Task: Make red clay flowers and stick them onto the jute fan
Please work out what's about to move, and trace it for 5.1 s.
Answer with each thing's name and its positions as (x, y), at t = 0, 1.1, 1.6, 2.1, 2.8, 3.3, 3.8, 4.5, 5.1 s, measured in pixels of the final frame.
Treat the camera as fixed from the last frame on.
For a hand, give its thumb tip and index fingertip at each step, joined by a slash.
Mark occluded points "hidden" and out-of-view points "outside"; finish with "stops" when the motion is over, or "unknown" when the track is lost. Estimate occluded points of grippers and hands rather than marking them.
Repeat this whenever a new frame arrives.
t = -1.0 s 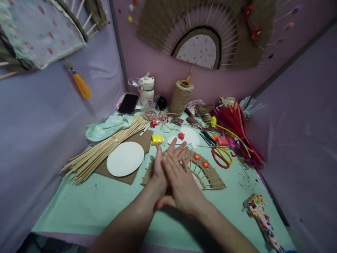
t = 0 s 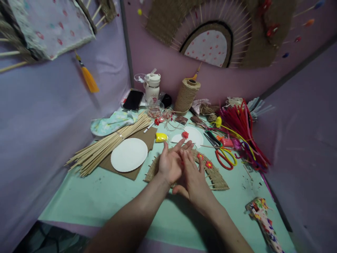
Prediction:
small red clay petal: hidden hidden hidden (181, 162) (179, 162) (178, 163) (180, 161) (180, 162) (189, 149)
right hand: (168, 188)/(183, 153) (167, 194)/(177, 152) (174, 205)/(180, 159) (174, 205)/(181, 160) (175, 205)/(182, 161) (180, 200)/(186, 156) (174, 203)/(181, 159) (184, 165)/(179, 158) (193, 148)/(190, 147)

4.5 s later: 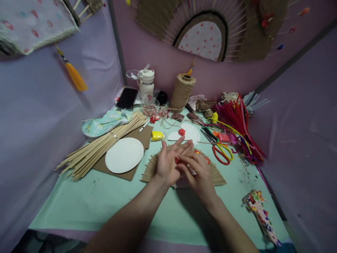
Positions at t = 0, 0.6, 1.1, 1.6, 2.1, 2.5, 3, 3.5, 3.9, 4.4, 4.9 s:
red clay lump: (182, 132) (182, 132) (182, 132) (182, 132) (182, 132) (182, 132) (182, 132) (182, 132) (181, 131) (188, 127) (188, 137)
small red clay petal: (177, 160) (186, 147) (183, 148) stops
left hand: (164, 139)/(184, 136) (162, 141)/(170, 141) (163, 144)/(170, 143) (162, 144)/(169, 143) (162, 144)/(169, 143) (163, 144)/(169, 143) (163, 144)/(170, 143) (164, 144)/(170, 143) (183, 143)/(181, 141) (185, 135)/(182, 136) (192, 134)/(189, 133)
right hand: (181, 163)/(176, 157) (189, 146)/(187, 145) (184, 148)/(183, 149) (184, 149)/(182, 149) (186, 148)/(185, 145) (185, 152)/(183, 148) (186, 152)/(183, 147) (203, 141)/(202, 136) (181, 132)/(183, 131) (189, 128)/(190, 127) (191, 140)/(192, 132)

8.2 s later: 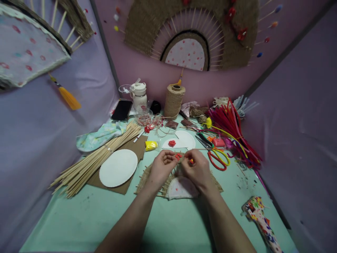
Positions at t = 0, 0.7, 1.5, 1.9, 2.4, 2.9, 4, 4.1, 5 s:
small red clay petal: (177, 157) (163, 150) (164, 149) (164, 151) (164, 154) (165, 157) hidden hidden hidden
left hand: (180, 160)/(174, 154) (165, 150)/(163, 149) (166, 151)/(163, 148) (166, 149)/(170, 148) (165, 149)/(170, 143) (155, 145)/(170, 142) (149, 146)/(171, 142) (149, 147)/(171, 142) (155, 146)/(173, 143)
right hand: (186, 157)/(185, 158) (169, 144)/(175, 143) (177, 142)/(177, 139) (181, 151)/(180, 149) (173, 170)/(171, 155) (163, 170)/(169, 145) (156, 216)/(161, 166) (156, 222)/(160, 169) (165, 207)/(169, 160)

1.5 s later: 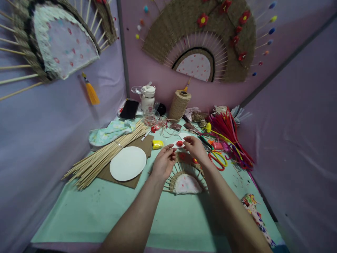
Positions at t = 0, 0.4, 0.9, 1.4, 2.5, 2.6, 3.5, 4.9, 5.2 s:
small red clay petal: (173, 147) (174, 149) (174, 152) (174, 154) hidden hidden hidden hidden hidden
left hand: (175, 149)/(173, 146) (176, 147)/(180, 146) (175, 147)/(180, 142) (165, 143)/(180, 141) (160, 144)/(180, 141) (160, 144)/(179, 141) (165, 144)/(182, 142) (162, 144)/(178, 140) (162, 144)/(178, 141)
right hand: (183, 142)/(182, 139) (190, 149)/(188, 147) (184, 165)/(183, 151) (175, 164)/(181, 143) (169, 206)/(173, 161) (169, 211)/(172, 164) (179, 196)/(180, 156) (174, 209)/(177, 164) (175, 207)/(177, 163)

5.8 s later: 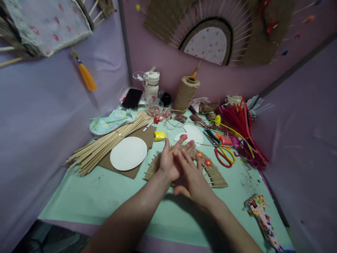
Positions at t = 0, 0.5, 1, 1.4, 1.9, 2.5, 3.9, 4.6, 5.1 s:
small red clay petal: hidden (180, 160) (194, 149) (189, 149) stops
left hand: (167, 136)/(186, 135) (168, 136)/(187, 135) (165, 136)/(179, 134) (167, 140)/(175, 138) (169, 142)/(175, 140) (170, 143)/(175, 141) (170, 143)/(175, 142) (170, 143)/(174, 141) (175, 142)/(177, 141)
right hand: (174, 194)/(180, 154) (186, 166)/(188, 150) (194, 150)/(191, 149) (191, 149)/(189, 148) (190, 150)/(188, 151) (194, 152)/(191, 150) (190, 156)/(188, 149) (193, 155)/(190, 148) (209, 148)/(213, 139)

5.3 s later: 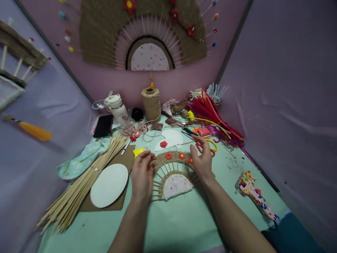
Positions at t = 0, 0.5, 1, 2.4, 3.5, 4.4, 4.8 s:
yellow clay packet: (139, 152) (142, 152) (162, 152) (170, 163) (158, 154) (144, 151) (144, 151)
small yellow clay piece: hidden hidden hidden hidden (181, 155) (168, 159) (162, 161)
left hand: (151, 154)/(148, 152) (144, 156)/(142, 150) (163, 157)/(163, 147) (168, 165)/(172, 156) (157, 157)/(158, 149) (168, 158)/(168, 162) (167, 161)/(167, 156)
right hand: (192, 145)/(194, 136) (198, 144)/(197, 138) (188, 154)/(185, 152) (175, 161)/(170, 158) (180, 155)/(177, 155) (177, 160)/(171, 152) (177, 160)/(171, 158)

